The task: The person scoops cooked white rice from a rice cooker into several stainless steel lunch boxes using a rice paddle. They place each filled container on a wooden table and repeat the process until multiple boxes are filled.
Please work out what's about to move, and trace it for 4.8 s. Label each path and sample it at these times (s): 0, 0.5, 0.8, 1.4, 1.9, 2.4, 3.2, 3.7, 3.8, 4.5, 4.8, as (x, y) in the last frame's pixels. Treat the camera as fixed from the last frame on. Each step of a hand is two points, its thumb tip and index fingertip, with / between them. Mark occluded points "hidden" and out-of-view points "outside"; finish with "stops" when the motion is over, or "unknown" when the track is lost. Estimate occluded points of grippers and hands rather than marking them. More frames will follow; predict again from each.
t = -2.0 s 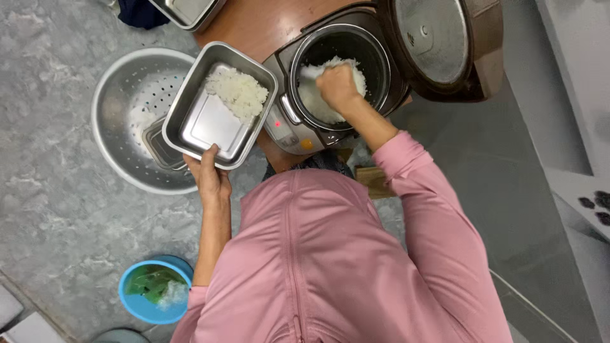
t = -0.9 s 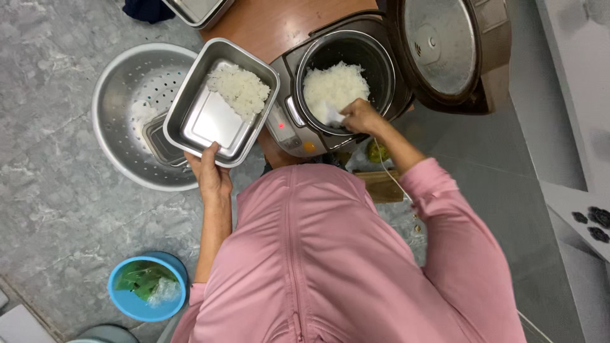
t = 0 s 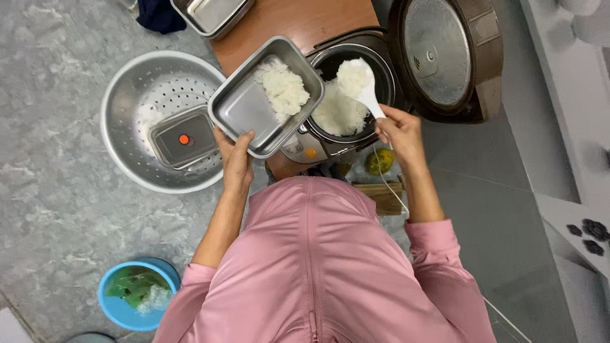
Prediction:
stainless steel lunch box: (266, 96) (304, 106) (305, 106) (308, 106) (311, 106) (310, 108) (306, 112) (260, 105) (256, 107) (244, 107) (240, 112)
white rice paddle: (365, 89) (330, 87) (327, 100) (324, 104) (323, 103) (317, 114) (335, 95) (363, 100) (359, 111) (326, 96) (334, 87)
left hand: (249, 134)/(224, 116) (281, 138)/(257, 116) (282, 140)/(257, 118) (285, 139)/(266, 121) (287, 140)/(268, 122) (287, 142)/(270, 123) (282, 146)/(258, 124) (246, 146)/(225, 132) (244, 148)/(224, 135) (234, 150)/(211, 137) (229, 154)/(208, 142)
right hand: (377, 121)/(375, 107) (354, 120)/(348, 106) (350, 131)/(344, 118) (354, 131)/(346, 117) (353, 130)/(345, 117) (352, 140)/(342, 127) (365, 117)/(355, 105) (376, 113)/(375, 113) (371, 115)/(370, 116) (339, 109)/(337, 106) (342, 102)/(342, 95)

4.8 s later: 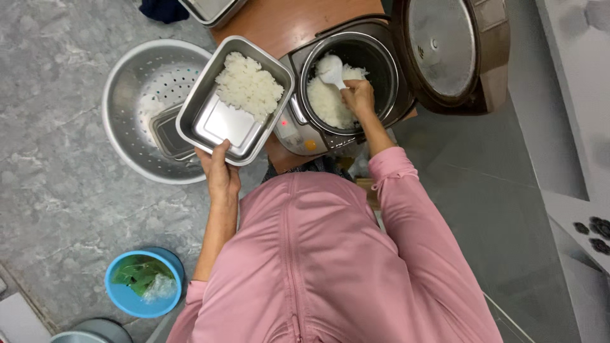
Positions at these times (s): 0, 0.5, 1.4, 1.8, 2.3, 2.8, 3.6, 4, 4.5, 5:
stainless steel lunch box: (235, 100) (250, 95) (284, 99) (282, 97) (286, 96) (221, 98) (133, 210) (146, 281) (16, 301) outside
white rice paddle: (335, 75) (347, 87) (298, 93) (320, 91) (305, 76) (370, 92) (342, 110) (354, 113) stops
left hand: (225, 143)/(204, 131) (239, 134)/(216, 121) (268, 134)/(245, 115) (268, 133)/(243, 115) (271, 134)/(245, 117) (223, 140)/(202, 130) (159, 229)/(145, 223) (170, 286)/(162, 276) (61, 311)/(66, 301) outside
right hand: (343, 91)/(343, 84) (363, 109)/(360, 99) (326, 125)/(321, 110) (335, 122)/(332, 106) (323, 113)/(321, 98) (378, 118)/(378, 114) (321, 142)/(326, 127) (198, 277)/(200, 259) (95, 287)/(101, 277) (8, 223)/(25, 197)

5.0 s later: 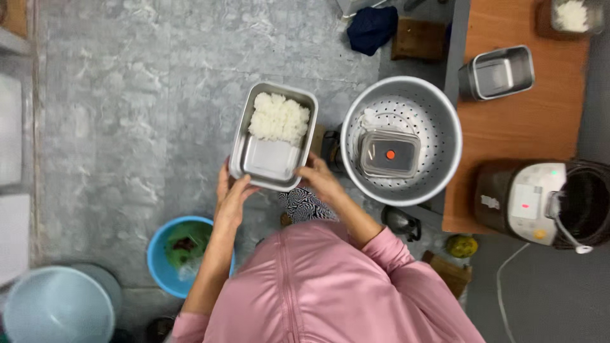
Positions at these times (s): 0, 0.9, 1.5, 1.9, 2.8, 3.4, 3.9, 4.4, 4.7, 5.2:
stainless steel lunch box: (274, 135) outside outside outside stops
stainless steel lunch box: (502, 72) (502, 72) (502, 72) (502, 72) (508, 68) (491, 76) (504, 74) (510, 24) outside (390, 11)
left hand: (246, 175)/(232, 156) outside outside outside outside outside outside outside outside outside
right hand: (296, 170)/(300, 150) outside outside/(440, 5) (492, 3)/(502, 4) (505, 47)/(514, 56) (486, 92)/(490, 96) (502, 93)/(508, 93) (486, 42)/(497, 48) outside/(433, 11) outside/(375, 7)

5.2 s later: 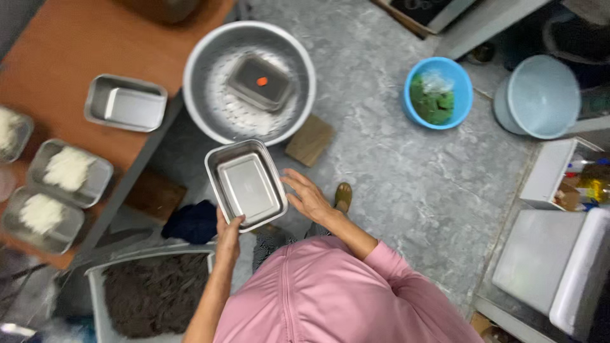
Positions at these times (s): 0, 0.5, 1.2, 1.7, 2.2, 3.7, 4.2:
stainless steel lunch box: (246, 185) (397, 131) outside outside outside outside outside
left hand: (243, 217)/(222, 200) (384, 156)/(370, 141) (414, 26)/(401, 30) (348, 2)/(330, 11) outside outside outside
right hand: (287, 197)/(281, 178) (415, 171)/(411, 158) (438, 23)/(437, 18) outside outside outside outside

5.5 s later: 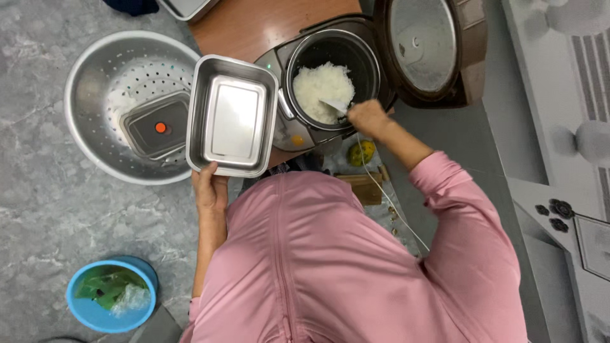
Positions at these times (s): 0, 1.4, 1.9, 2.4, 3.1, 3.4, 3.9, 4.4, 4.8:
white rice paddle: (335, 105) (322, 80) (364, 79) (318, 89) (312, 96) (323, 90) (354, 78) (317, 99) (343, 85)
stainless steel lunch box: (233, 115) (240, 104) (273, 98) (298, 105) (290, 97) (294, 98) (260, 88) (237, 97) (232, 97)
left hand: (213, 165)/(203, 145) (215, 149)/(208, 130) (240, 130)/(233, 113) (262, 131)/(257, 113) (257, 131)/(252, 112) (262, 135)/(253, 114) (236, 133)/(221, 114) (216, 142)/(204, 125) (211, 141)/(199, 124)
right hand: (360, 115)/(359, 115) (335, 98)/(330, 95) (380, 113)/(374, 100) (340, 116)/(335, 103) (344, 125)/(336, 111) (344, 120)/(339, 104) (365, 96)/(369, 96) (334, 114)/(335, 114) (352, 93)/(351, 94)

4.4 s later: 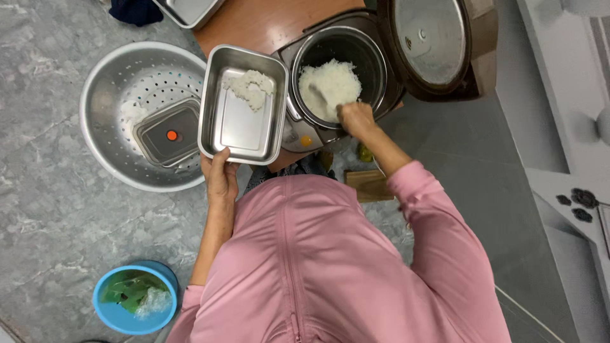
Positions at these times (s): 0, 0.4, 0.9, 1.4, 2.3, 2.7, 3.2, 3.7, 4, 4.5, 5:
white rice paddle: (322, 99) (348, 83) (320, 106) (318, 85) (325, 85) (311, 75) (300, 91) (346, 65) (352, 79) (337, 113) (315, 89)
stainless steel lunch box: (243, 104) (239, 104) (238, 98) (242, 99) (292, 93) (296, 91) (287, 89) (262, 86) (233, 90) (225, 93) (228, 86)
left hand: (225, 149)/(213, 133) (220, 149)/(208, 133) (219, 147)/(207, 131) (223, 143)/(211, 127) (265, 132)/(254, 114) (266, 132)/(258, 114) (261, 131)/(252, 114) (245, 135)/(228, 119) (219, 140)/(205, 125) (213, 142)/(200, 128) (213, 135)/(200, 120)
right hand: (341, 113)/(341, 113) (358, 91)/(357, 92) (328, 111)/(327, 117) (327, 88)/(324, 91) (342, 114)/(338, 104) (329, 111)/(332, 106) (324, 125)/(328, 120) (363, 95)/(365, 94) (366, 96)/(364, 97) (355, 119)/(356, 117) (326, 99)/(323, 102)

